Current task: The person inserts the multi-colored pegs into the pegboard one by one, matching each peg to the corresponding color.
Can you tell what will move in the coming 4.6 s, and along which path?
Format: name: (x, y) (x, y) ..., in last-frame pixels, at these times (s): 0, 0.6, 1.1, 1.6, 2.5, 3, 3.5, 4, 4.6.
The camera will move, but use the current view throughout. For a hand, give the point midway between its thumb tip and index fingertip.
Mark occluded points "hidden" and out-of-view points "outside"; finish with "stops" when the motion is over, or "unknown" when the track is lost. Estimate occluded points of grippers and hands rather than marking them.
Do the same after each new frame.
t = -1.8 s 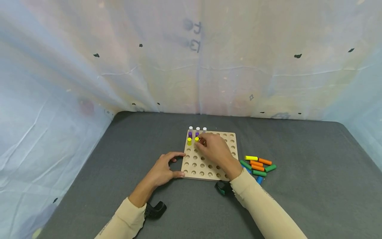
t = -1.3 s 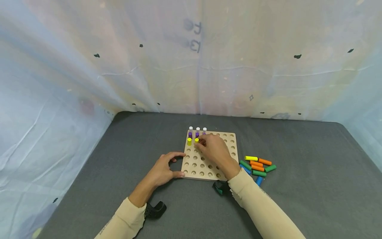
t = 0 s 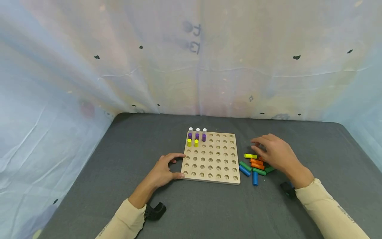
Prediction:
yellow peg: (251, 156) (251, 156) (251, 155) (251, 155) (250, 156) (250, 154) (239, 149) (224, 143) (205, 133)
right hand: (249, 148) (250, 155) (248, 157) (248, 157) (247, 159) (247, 156) (236, 152) (220, 147) (203, 135)

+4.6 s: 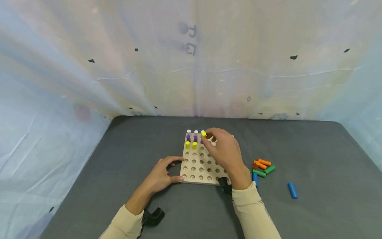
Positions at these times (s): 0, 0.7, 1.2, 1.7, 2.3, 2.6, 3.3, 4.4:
yellow peg: (204, 135) (203, 141) (203, 143) (202, 144) stops
right hand: (201, 138) (200, 142) (200, 145) (200, 146) (200, 148) (213, 148) (253, 153) (250, 168)

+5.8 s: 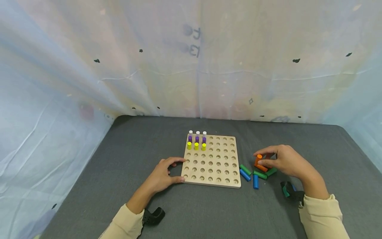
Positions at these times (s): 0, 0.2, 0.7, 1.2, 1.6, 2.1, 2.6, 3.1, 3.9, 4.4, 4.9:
orange peg: (259, 159) (259, 159) (259, 159) (230, 155) (196, 152) (190, 147) (188, 151) stops
right hand: (255, 159) (255, 160) (254, 160) (225, 158) (192, 155) (186, 148) (184, 151) (184, 153) (235, 158) (255, 161) (257, 166)

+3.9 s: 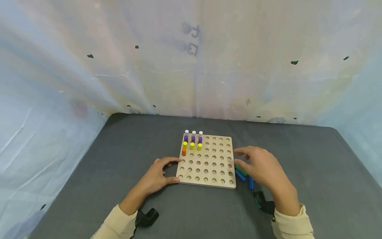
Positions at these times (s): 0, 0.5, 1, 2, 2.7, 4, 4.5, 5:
orange peg: (257, 168) (257, 168) (255, 167) (253, 165) (252, 158) (247, 154) (239, 155) (214, 154)
right hand: (231, 158) (251, 162) (253, 167) (250, 167) (248, 162) (241, 158) (233, 160) (209, 159)

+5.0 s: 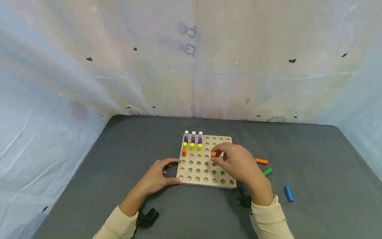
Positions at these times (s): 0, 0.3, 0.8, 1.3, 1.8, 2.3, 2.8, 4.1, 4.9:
orange peg: (214, 154) (201, 150) (191, 150) (192, 150) (192, 153) stops
right hand: (209, 159) (197, 156) (186, 155) (188, 154) (189, 157) (200, 156) (238, 167) (257, 165) (256, 165)

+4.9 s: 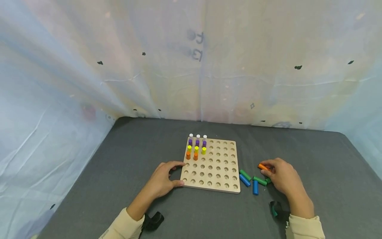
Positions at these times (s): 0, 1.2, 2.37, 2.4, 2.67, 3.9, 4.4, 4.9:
orange peg: (264, 168) (266, 155) (245, 152) (242, 153) (221, 155) (204, 155) stops
right hand: (261, 170) (262, 157) (238, 155) (236, 155) (217, 157) (200, 158) (202, 158) (221, 162)

